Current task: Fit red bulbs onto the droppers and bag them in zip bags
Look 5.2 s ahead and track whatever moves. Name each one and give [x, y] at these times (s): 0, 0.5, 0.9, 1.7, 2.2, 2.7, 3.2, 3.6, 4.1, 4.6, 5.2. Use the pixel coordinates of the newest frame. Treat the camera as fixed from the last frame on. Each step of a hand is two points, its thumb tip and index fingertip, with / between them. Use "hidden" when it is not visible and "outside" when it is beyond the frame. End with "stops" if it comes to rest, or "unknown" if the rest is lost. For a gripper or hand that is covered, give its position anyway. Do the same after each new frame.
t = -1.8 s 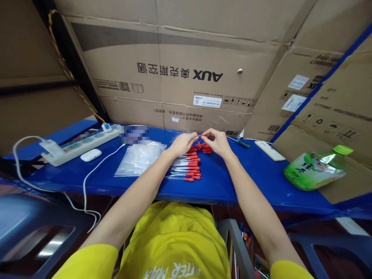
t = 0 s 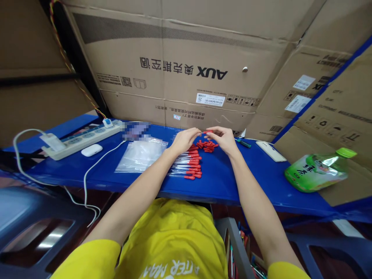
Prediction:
clear glass dropper tube: [201, 133] [200, 133] [201, 133] [201, 133] [200, 133] [201, 134] [200, 133] [199, 134] [199, 134] [199, 134] [193, 137]
left hand: [200, 134]/[202, 136] [200, 134]/[202, 137] [200, 135]/[202, 137] [200, 134]/[201, 134] [200, 133]/[201, 136] [201, 134]/[202, 137] [201, 134]/[202, 138] [199, 134]/[200, 136] [197, 134]/[197, 139] [198, 135]/[198, 139] [191, 130]/[191, 135]
right hand: [206, 134]/[206, 131] [206, 134]/[206, 132] [206, 135]/[205, 133] [205, 135]/[204, 134] [204, 134]/[204, 134] [204, 135]/[203, 134] [202, 136]/[202, 135] [203, 136]/[203, 134] [205, 134]/[205, 134] [205, 135]/[204, 134] [199, 136]/[198, 137]

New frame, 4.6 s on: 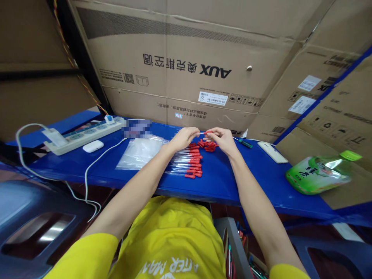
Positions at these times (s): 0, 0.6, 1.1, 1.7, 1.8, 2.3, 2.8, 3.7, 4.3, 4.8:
red rubber bulb: [208, 133] [203, 135] [195, 144] hidden hidden hidden hidden hidden hidden hidden
clear glass dropper tube: [201, 133] [195, 136] [184, 145] hidden hidden hidden hidden hidden hidden hidden
red rubber bulb: hidden hidden hidden hidden hidden [208, 143] [209, 142] [203, 132] stops
clear glass dropper tube: hidden hidden hidden hidden hidden hidden [189, 132] [198, 132] stops
left hand: [200, 134]/[199, 138] [193, 129]/[192, 134] [187, 142]/[186, 140] [188, 144]/[189, 140] [188, 144]/[189, 141] [186, 142]/[189, 142] [187, 136]/[190, 136] [199, 132]/[198, 137] [200, 134]/[199, 139] [201, 135]/[199, 139]
right hand: [207, 134]/[206, 133] [201, 135]/[200, 136] [196, 141]/[195, 142] [208, 140]/[207, 142] [206, 142]/[206, 142] [210, 144]/[208, 143] [211, 144]/[206, 142] [203, 135]/[203, 134] stops

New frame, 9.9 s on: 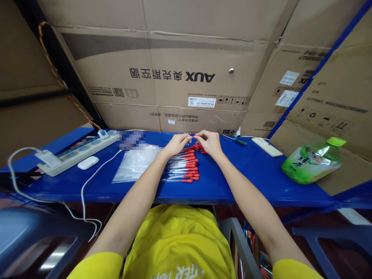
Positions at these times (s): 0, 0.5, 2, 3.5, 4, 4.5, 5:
red rubber bulb: [196, 137] [189, 149] hidden hidden hidden hidden hidden
clear glass dropper tube: [190, 138] [180, 151] hidden hidden hidden hidden hidden
red rubber bulb: hidden hidden [204, 145] [199, 135] [200, 133] [200, 134] [209, 126]
left hand: [192, 137]/[191, 144] [182, 145]/[181, 145] [190, 136]/[190, 140] [195, 138]/[195, 143] stops
right hand: [194, 136]/[194, 137] [188, 148]/[187, 148] [204, 149]/[204, 150] [196, 135]/[201, 138] [198, 135]/[199, 135] [197, 135]/[198, 136] [206, 126]/[207, 128]

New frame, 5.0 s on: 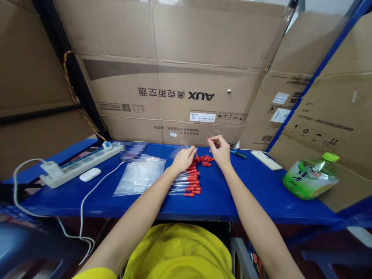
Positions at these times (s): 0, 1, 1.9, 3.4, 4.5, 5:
red rubber bulb: [211, 140] [200, 147] [200, 150] stops
right hand: [208, 140]/[209, 142] [198, 148]/[200, 150] [198, 151]/[199, 151] stops

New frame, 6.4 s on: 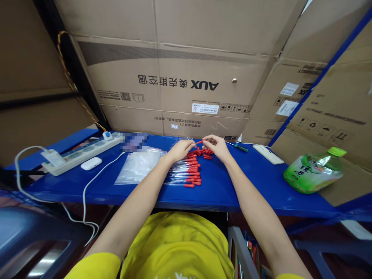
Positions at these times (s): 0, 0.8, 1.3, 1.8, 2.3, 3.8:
red rubber bulb: [200, 142] [200, 143] [200, 144] [199, 146] [193, 153] hidden
clear glass dropper tube: [195, 144] [195, 144] [195, 144] [193, 146] [183, 156] hidden
left hand: [196, 145]/[197, 148] [197, 145]/[197, 149] [198, 145]/[198, 149] [194, 144]/[193, 148] [182, 148]/[182, 148] [193, 143]/[193, 145]
right hand: [202, 142]/[203, 141] [202, 144]/[201, 143] [201, 144]/[200, 143] [199, 146]/[199, 145] [193, 151]/[191, 151] [207, 152]/[206, 150]

